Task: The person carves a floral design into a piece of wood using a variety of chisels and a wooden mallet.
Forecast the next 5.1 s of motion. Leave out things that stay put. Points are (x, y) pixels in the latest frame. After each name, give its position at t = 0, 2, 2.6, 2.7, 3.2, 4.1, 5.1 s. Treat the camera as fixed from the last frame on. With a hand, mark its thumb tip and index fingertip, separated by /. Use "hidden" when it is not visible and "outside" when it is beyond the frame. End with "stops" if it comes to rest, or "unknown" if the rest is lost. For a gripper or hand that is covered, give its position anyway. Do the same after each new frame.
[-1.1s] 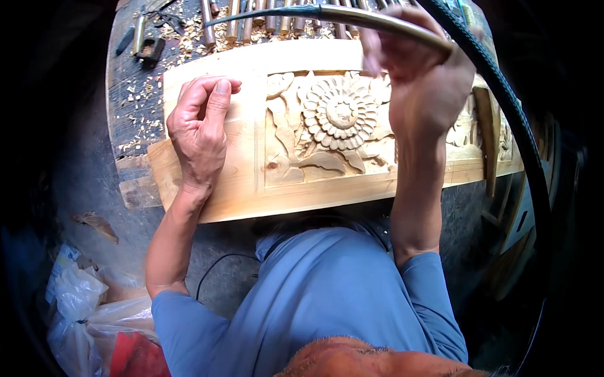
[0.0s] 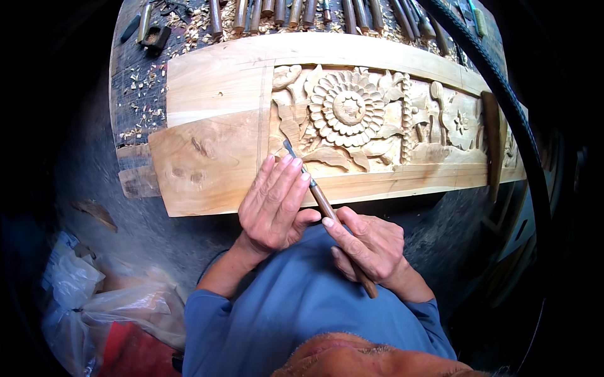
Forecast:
chisel with light brown wooden handle: (327, 213) (341, 210) outside outside (125, 94) (177, 115) (182, 94)
left hand: (322, 215)/(304, 174) (310, 197)/(308, 176) (248, 156)/(247, 156) (247, 157)/(246, 157) (156, 185)/(172, 133) (213, 196)/(169, 127) (231, 200)/(182, 120)
right hand: (338, 241)/(331, 220) (351, 232)/(352, 218) outside (143, 6)/(157, 9) (118, 73)/(125, 79) (126, 123)/(153, 115) (131, 88)/(162, 88)

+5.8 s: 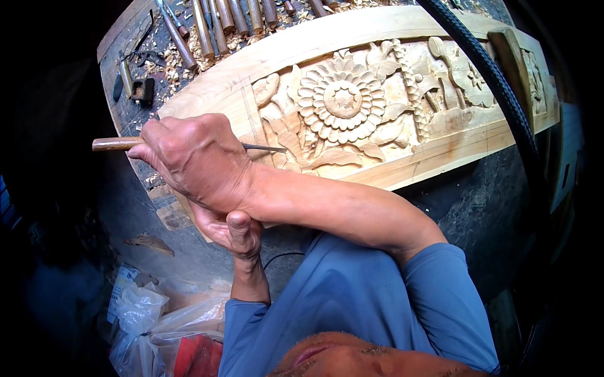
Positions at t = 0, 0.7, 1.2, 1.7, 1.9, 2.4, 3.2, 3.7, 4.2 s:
chisel with light brown wooden handle: (184, 144) (177, 155) (178, 150) (184, 144) (184, 142) (191, 135) (180, 149) (186, 135) (190, 131)
left hand: (235, 223)/(191, 165) (235, 226)/(190, 166) (229, 220)/(195, 165) (224, 211)/(198, 160) (222, 206)/(195, 160) (217, 202)/(199, 152) (219, 230)/(178, 176) (213, 224)/(183, 165) (205, 217)/(198, 158)
right hand: (136, 156)/(162, 149) (130, 174)/(152, 163) (133, 163)/(157, 155) (136, 156)/(161, 147) (137, 152)/(161, 144) (140, 137)/(165, 135) (136, 166)/(155, 158) (135, 137)/(159, 136) (141, 129)/(163, 127)

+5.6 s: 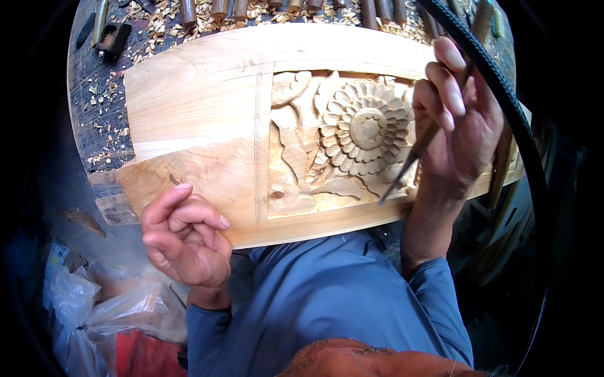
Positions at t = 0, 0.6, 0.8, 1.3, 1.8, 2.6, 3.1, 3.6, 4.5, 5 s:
chisel with light brown wooden handle: (436, 121) (418, 205) (417, 211) (416, 207) (437, 167) (314, 70) (286, 71) (403, 93) (418, 74) (436, 86)
left hand: (140, 245)/(179, 181) (359, 230)/(356, 198) (360, 221)/(361, 189) (355, 220)/(351, 192) (357, 218)/(354, 182) (361, 243)/(360, 234) (357, 243)/(356, 232) (354, 252)/(351, 240) (223, 211)/(221, 204) (221, 177)/(223, 175)
right hand: (490, 66)/(459, 36) (518, 310)/(440, 289) (498, 323)/(424, 294) (498, 321)/(416, 289) unknown

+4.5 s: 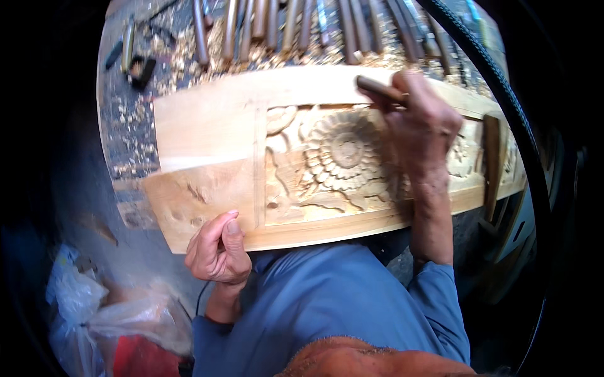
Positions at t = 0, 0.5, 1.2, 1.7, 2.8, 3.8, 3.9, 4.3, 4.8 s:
chisel with light brown wooden handle: (401, 97) (435, 124) (450, 141) (452, 146) (436, 143) stops
chisel with dark brown handle: (413, 30) (413, 30) (413, 30) (413, 30) (396, 7) (154, 22) (144, 25) (176, 37) (274, 90)
left hand: (228, 218)/(227, 213) (227, 191)/(230, 189) (221, 178)/(219, 178) (224, 177)/(222, 179) (251, 195)/(247, 196) (274, 189)/(268, 191) (272, 190)/(266, 191) (221, 197)/(196, 190) (279, 166)/(273, 143)
right hand: (368, 92)/(393, 88) (385, 94)/(405, 94) (418, 126)/(434, 109) (429, 132)/(437, 117) (404, 16)/(401, 16) (132, 42)/(149, 30) (119, 47)/(136, 36) (56, 108)/(79, 65) (102, 41)/(255, 9)

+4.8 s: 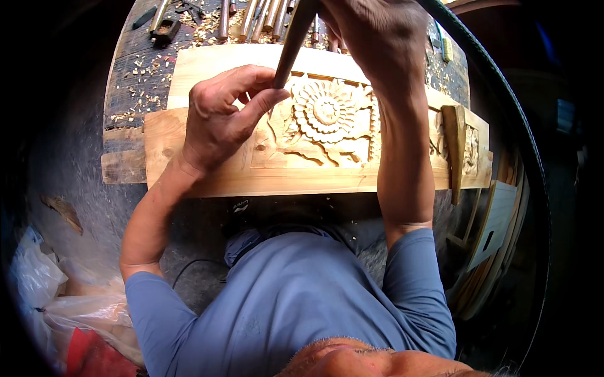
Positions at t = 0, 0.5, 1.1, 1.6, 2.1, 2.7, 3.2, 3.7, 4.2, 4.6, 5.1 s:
chisel with dark brown handle: (296, 33) (269, 57) (266, 70) (268, 71) (268, 70) (267, 66) (263, 69) (274, 67) (295, 60) (286, 60) (325, 47)
left hand: (281, 98)/(279, 81) (265, 84)/(265, 69) (266, 96)/(256, 87) (269, 99)/(258, 89) (269, 97)/(260, 89) (271, 97)/(261, 89) (267, 103)/(257, 90) (268, 105)/(263, 92) (258, 82)/(260, 80) (274, 108)/(266, 91) (268, 106)/(257, 105)
right hand: outside outside/(239, 10) (276, 5)/(250, 8) (276, 7)/(253, 8) (275, 0)/(253, 4) outside/(256, 4) outside/(244, 9) (283, 0)/(259, 16) (325, 8)/(300, 3) (311, 3)/(287, 5) outside

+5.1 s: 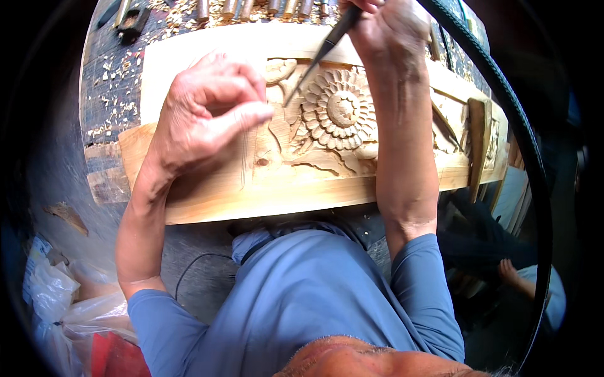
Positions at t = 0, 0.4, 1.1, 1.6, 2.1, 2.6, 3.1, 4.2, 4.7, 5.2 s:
chisel with dark brown handle: (342, 26) (283, 58) (270, 65) (266, 65) (269, 64) (362, 39) (458, 131) (259, 58) outside outside
left hand: (266, 110)/(253, 110) (273, 103)/(265, 91) (268, 103)/(263, 89) (262, 105)/(257, 91) (254, 88)/(249, 85) (247, 79)/(250, 80) (242, 70)/(246, 68) (208, 20)/outside outside outside
right hand: outside outside outside outside outside/(273, 6) outside unknown

